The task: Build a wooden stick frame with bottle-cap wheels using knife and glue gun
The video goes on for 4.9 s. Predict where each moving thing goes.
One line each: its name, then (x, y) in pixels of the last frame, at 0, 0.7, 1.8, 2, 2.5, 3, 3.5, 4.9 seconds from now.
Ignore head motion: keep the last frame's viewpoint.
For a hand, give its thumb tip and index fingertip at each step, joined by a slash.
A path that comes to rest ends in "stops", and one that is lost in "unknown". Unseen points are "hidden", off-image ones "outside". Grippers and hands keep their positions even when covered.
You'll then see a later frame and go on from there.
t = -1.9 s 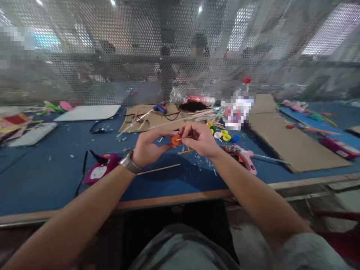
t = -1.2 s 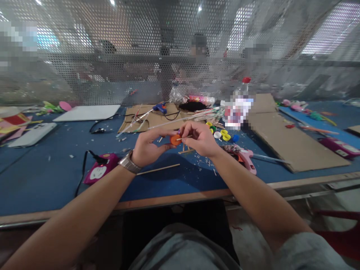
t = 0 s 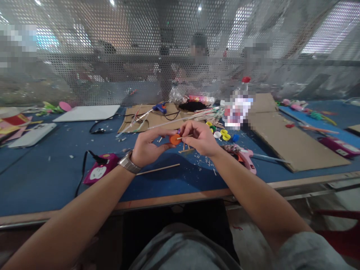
orange bottle cap: (175, 140) (175, 139) (175, 140) (175, 140) (175, 139) (176, 139) (176, 139) (166, 135)
left hand: (177, 146)/(176, 134) (177, 145)/(175, 134) (178, 147)/(175, 134) (177, 147)/(175, 134) (177, 147)/(175, 134) (177, 146)/(175, 134) (177, 146)/(175, 134) (169, 136)/(166, 130)

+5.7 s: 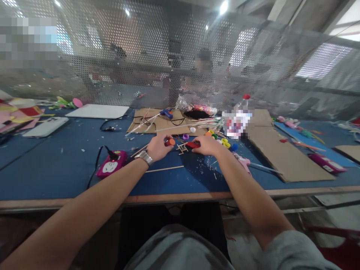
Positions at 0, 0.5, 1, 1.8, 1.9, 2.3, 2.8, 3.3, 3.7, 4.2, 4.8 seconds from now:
orange bottle cap: hidden hidden (170, 131) (173, 132) (174, 132) (182, 137) (181, 136) (185, 143) (183, 142) (180, 144) (184, 147)
red and black utility knife: (193, 144) (196, 131) (192, 133) (195, 135) (199, 133) (221, 111) (206, 152) (209, 160) (208, 155) stops
right hand: (190, 145)/(190, 140) (192, 136)/(193, 131) (187, 130)/(187, 127) (193, 123)/(184, 128) (198, 121)/(188, 128) (222, 112)/(211, 116) (206, 151)/(195, 144) (209, 159)/(197, 153) (208, 155)/(196, 151) (210, 156)/(197, 155) (208, 155)/(196, 152)

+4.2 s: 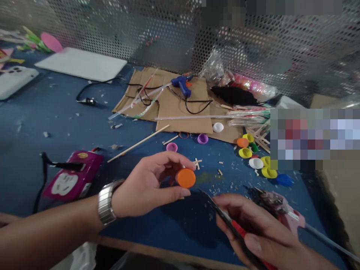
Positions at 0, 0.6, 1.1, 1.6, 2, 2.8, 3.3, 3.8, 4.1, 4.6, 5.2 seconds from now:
orange bottle cap: (186, 178) (193, 191) (194, 189) (195, 190) (195, 193) (195, 196) (195, 195) (195, 197) (194, 198) (193, 198) (194, 193)
red and black utility knife: (236, 229) (239, 238) (236, 234) (237, 231) (235, 230) (235, 229) (233, 227) (233, 227) (233, 227) (233, 229) (233, 219)
left hand: (193, 196)/(194, 168) (196, 208)/(209, 180) (197, 205)/(207, 183) (199, 206)/(209, 182) (201, 210)/(213, 186) (200, 210)/(216, 189) (201, 210)/(218, 190) (202, 212)/(218, 192) (202, 212)/(214, 192) (198, 208)/(210, 194) (196, 208)/(202, 190)
right hand: (244, 237)/(214, 203) (240, 236)/(213, 205) (236, 232)/(210, 200) (236, 225)/(208, 197) (234, 226)/(205, 199) (231, 224)/(201, 200) (230, 226)/(201, 200) (227, 226)/(201, 199) (227, 226)/(200, 202) (223, 228)/(199, 204) (222, 226)/(208, 200)

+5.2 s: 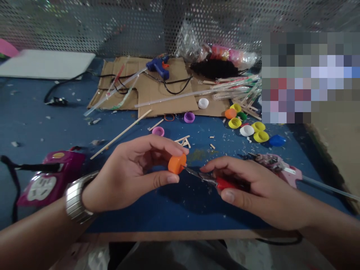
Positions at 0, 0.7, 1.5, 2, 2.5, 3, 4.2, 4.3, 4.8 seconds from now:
orange bottle cap: (177, 164) (176, 169) (174, 167) (161, 143) (155, 140) (157, 143) (170, 163) (170, 162) (168, 157)
red and black utility knife: (225, 184) (222, 186) (243, 187) (247, 159) (220, 144) (214, 156) (223, 161) (223, 162) (211, 164)
left hand: (182, 180)/(184, 157) (183, 185)/(185, 160) (186, 181)/(181, 153) (181, 164)/(168, 130) (161, 138)/(162, 131) (164, 145)/(163, 137) (180, 161)/(176, 158) (180, 162)/(177, 156) (182, 166)/(175, 147)
right hand: (216, 194)/(198, 173) (215, 192)/(196, 178) (229, 200)/(204, 170) (238, 171)/(221, 153) (220, 151)/(194, 130) (216, 161)/(195, 137) (225, 167)/(203, 159) (225, 169)/(199, 160) (222, 169)/(194, 155)

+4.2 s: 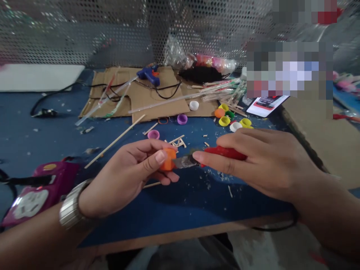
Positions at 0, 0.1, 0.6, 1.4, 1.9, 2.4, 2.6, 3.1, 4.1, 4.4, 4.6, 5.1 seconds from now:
orange bottle cap: (168, 159) (168, 158) (166, 154) (167, 155) (165, 153) (163, 153) (164, 154) (164, 154) (164, 155) (163, 154) (163, 154) (169, 160)
red and black utility knife: (217, 154) (217, 154) (207, 157) (208, 154) (206, 157) (206, 159) (204, 157) (207, 160) (208, 164) (208, 167) (207, 163) (217, 156)
left hand: (177, 154)/(173, 154) (177, 156)/(174, 153) (179, 160)/(172, 144) (178, 157)/(173, 145) (176, 159)/(168, 143) (177, 160)/(167, 143) (177, 158)/(169, 144) (175, 162)/(167, 144) (172, 165)/(172, 148) (170, 164)/(172, 152) (173, 165)/(166, 145) (178, 161)/(172, 151)
right hand: (219, 158)/(199, 154) (219, 160)/(195, 156) (216, 161)/(190, 151) (219, 156)/(189, 152) (211, 159)/(187, 151) (205, 161)/(186, 152) (209, 159)/(185, 151) (203, 163)/(184, 155) (198, 168)/(188, 172) (198, 170)/(195, 180) (206, 167)/(187, 159) (219, 162)/(192, 155)

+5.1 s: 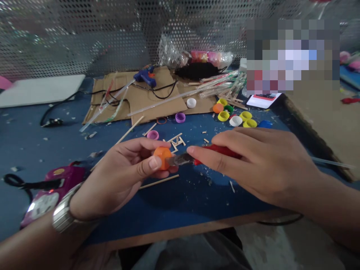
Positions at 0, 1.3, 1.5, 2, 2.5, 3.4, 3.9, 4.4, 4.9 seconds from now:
orange bottle cap: (163, 158) (162, 162) (164, 162) (160, 156) (151, 149) (159, 152) (156, 149) (155, 153) (157, 156)
red and black utility knife: (213, 151) (211, 153) (212, 154) (203, 165) (206, 171) (207, 153) (205, 158) (202, 165) (203, 162)
left hand: (171, 159)/(167, 149) (172, 161)/(170, 152) (173, 163)/(170, 153) (170, 163)/(166, 147) (161, 158)/(155, 139) (153, 149)/(160, 151) (158, 152)/(162, 135) (161, 164)/(157, 140) (169, 171)/(157, 157)
right hand: (214, 158)/(189, 152) (212, 159)/(190, 154) (216, 158)/(191, 153) (193, 173)/(189, 178) (195, 168)/(200, 182) (197, 158)/(189, 159) (201, 151)/(187, 159) (197, 167)/(186, 172) (200, 172)/(183, 162)

